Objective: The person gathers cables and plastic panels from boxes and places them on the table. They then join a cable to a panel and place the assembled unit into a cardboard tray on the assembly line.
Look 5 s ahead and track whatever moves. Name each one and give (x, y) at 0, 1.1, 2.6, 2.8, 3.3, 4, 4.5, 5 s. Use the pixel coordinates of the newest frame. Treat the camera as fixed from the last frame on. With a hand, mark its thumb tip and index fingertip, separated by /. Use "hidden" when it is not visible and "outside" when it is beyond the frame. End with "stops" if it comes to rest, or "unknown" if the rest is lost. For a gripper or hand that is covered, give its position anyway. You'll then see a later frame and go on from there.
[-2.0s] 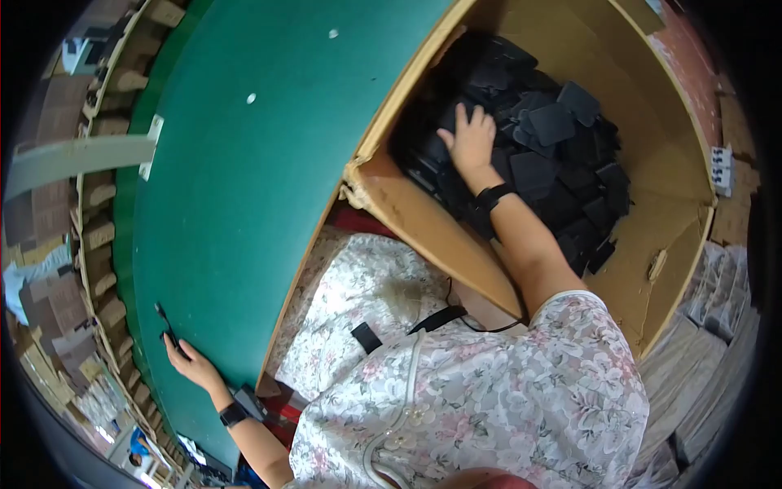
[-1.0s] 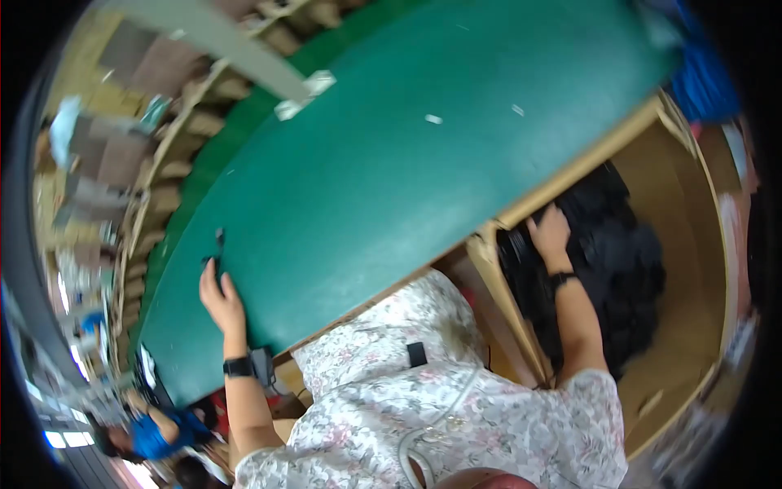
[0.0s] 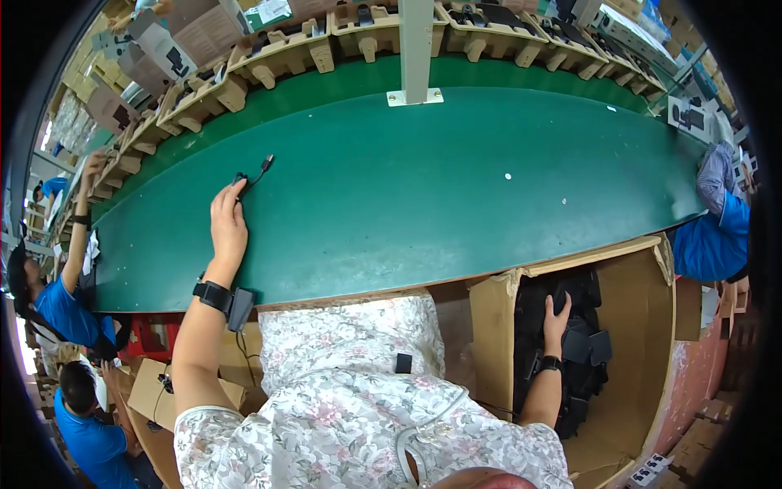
coiled black USB cable: (242, 185) (301, 148) (356, 113) (367, 80) (398, 115) (477, 79) outside (417, 11)
stack of black plastic panels: (556, 300) (378, 151) (300, 163) stops
left hand: (239, 205)/(240, 180) (306, 162)/(291, 139) (301, 155)/(267, 95) (339, 122)/(365, 99) (363, 122)/(375, 106) (294, 162)/(304, 142) (177, 234)/(169, 224) (210, 207)/(190, 179)
right hand: (548, 299)/(568, 292) (376, 123)/(398, 119) (346, 108)/(347, 108) (371, 63)/(364, 60) (387, 109)/(384, 93) (477, 91)/(480, 71) outside (412, 12)/(419, 14)

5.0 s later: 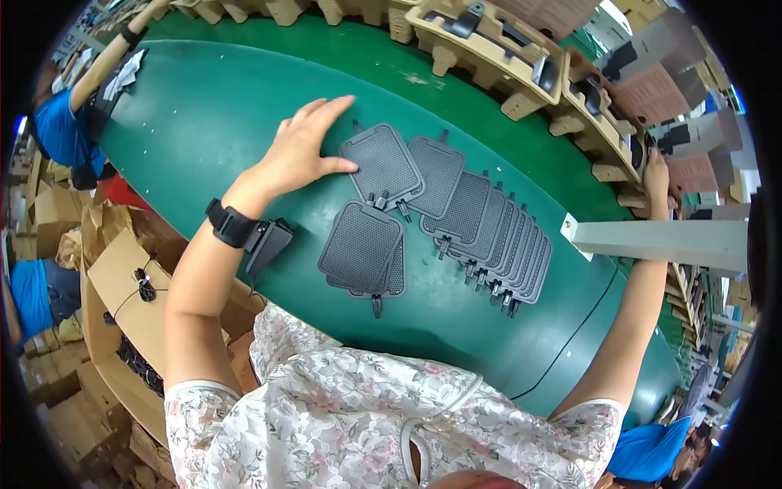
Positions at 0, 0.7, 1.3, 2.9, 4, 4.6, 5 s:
black plastic panel: (380, 163) (362, 139) (698, 296) hidden hidden hidden hidden
black plastic panel: (393, 172) (396, 136) (459, 115) (494, 219) hidden hidden hidden
black plastic panel: (435, 175) (435, 175) (435, 175) hidden (416, 132) (428, 110) (588, 64)
left hand: (345, 155)/(342, 97) (335, 136)/(344, 107) (474, 126)/(471, 100) (450, 203)/(480, 188) (411, 148)/(403, 84) (401, 126)/(426, 86) (89, 129)/(77, 113)
right hand: (647, 145)/(645, 146) (680, 213)/(687, 212) (695, 311)/(699, 307) (503, 239)/(514, 207) (684, 205)/(694, 195) (433, 123)/(426, 77) (594, 73)/(602, 84)

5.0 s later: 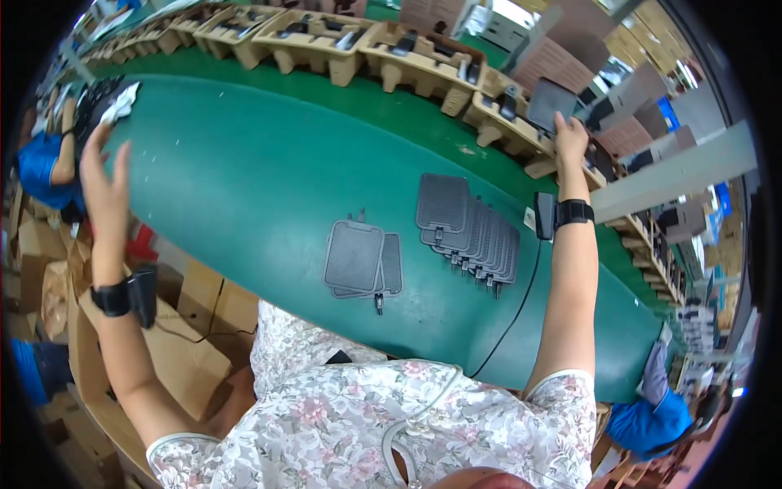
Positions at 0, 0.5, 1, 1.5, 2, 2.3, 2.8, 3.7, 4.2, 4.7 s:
coiled black USB cable: (142, 314) (142, 314) (142, 314) (135, 311) (93, 365) hidden hidden hidden hidden hidden
bunch of coiled black cables: hidden (136, 358) (136, 358) (136, 358) (136, 358) (136, 358) (142, 360) (134, 371) (109, 381) (66, 427)
left hand: (119, 148)/(106, 126) (130, 326)/(115, 336) (155, 338)/(131, 337) (138, 374)/(130, 391) (139, 378)/(143, 402) (141, 372)/(137, 390) (146, 376)/(146, 387) (143, 380)/(143, 381) (125, 403)/(128, 393) unknown
right hand: (557, 112)/(563, 119) (579, 115)/(582, 107) (477, 31)/(488, 21) (140, 283)/(137, 262) (108, 347)/(97, 331) (141, 356)/(129, 323) (154, 370)/(136, 338) (146, 366)/(134, 333) (135, 373)/(131, 355) (64, 418)/(56, 400)

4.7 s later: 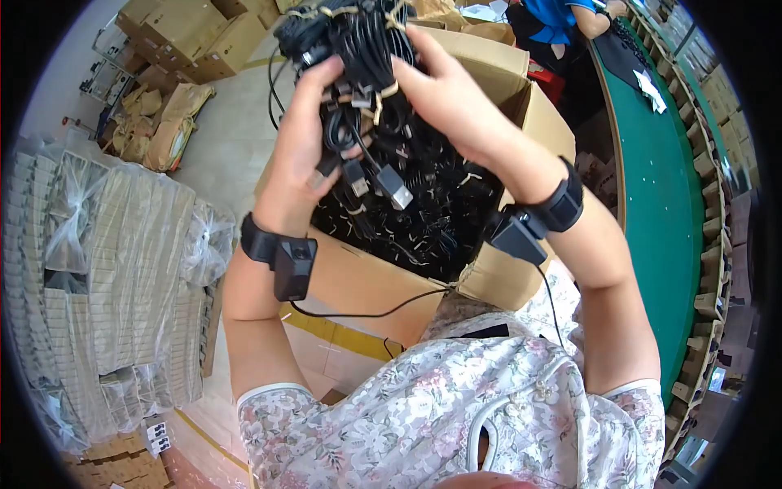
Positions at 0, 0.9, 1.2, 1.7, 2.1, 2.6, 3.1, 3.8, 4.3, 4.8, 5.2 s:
bunch of coiled black cables: (352, 55) (695, 200) (660, 225) (637, 216) (642, 199) stops
coiled black USB cable: hidden hidden hidden hidden (628, 290) (639, 299) (637, 450) (550, 487) outside outside hidden

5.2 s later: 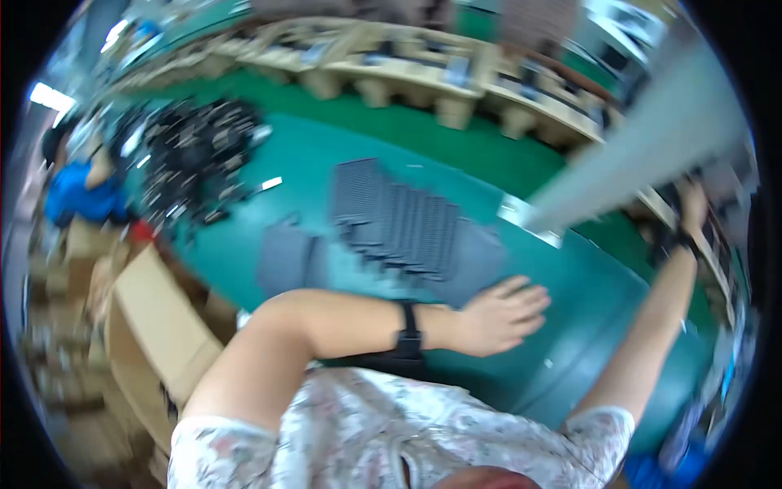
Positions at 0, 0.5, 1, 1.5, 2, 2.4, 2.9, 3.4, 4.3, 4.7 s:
coiled black USB cable: hidden (223, 159) (223, 159) (236, 141) (290, 163) (381, 314) (692, 161) hidden hidden hidden
black plastic panel: (356, 192) (356, 192) (356, 192) (356, 192) (356, 192) (356, 192) (356, 192) (356, 192) (299, 191) (449, 380)
left hand: (518, 344)/(539, 321) (398, 222)/(400, 209) (222, 125)/(205, 129) (249, 159)/(243, 146) (298, 142)/(332, 145) (418, 283)/(437, 278) (295, 177)/(299, 160) (318, 166)/(304, 135) (310, 183)/(310, 171) (386, 345)/(400, 359)
right hand: (683, 183)/(687, 186) (686, 200)/(689, 184) (713, 182)/(724, 170) (273, 225)/(215, 195) (311, 162)/(329, 106) (434, 318)/(428, 273) (696, 154)/(703, 164) (664, 169)/(666, 165) (611, 163)/(610, 150) (502, 328)/(511, 302)

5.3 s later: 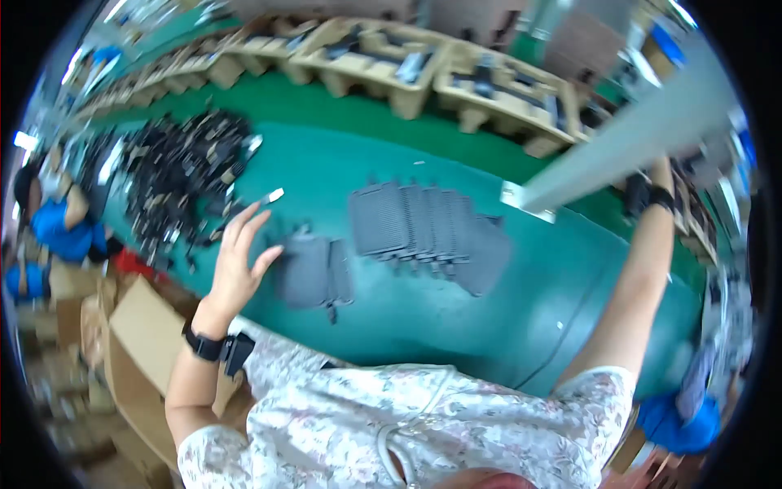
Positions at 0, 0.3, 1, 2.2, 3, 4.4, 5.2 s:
coiled black USB cable: (227, 210) (227, 210) (347, 202) (655, 142) hidden hidden hidden
left hand: (280, 252)/(270, 213) (266, 251)/(255, 219) (324, 225)/(319, 197) (333, 210)/(339, 181) (377, 230)/(385, 172) (266, 118)/(256, 98) (195, 136)/(187, 124)
right hand: (645, 130)/(648, 131) (649, 150)/(658, 144) (342, 232)/(320, 173) (650, 135)/(655, 134) (612, 118)/(615, 109) (626, 149)/(628, 139) (688, 192)/(694, 187)

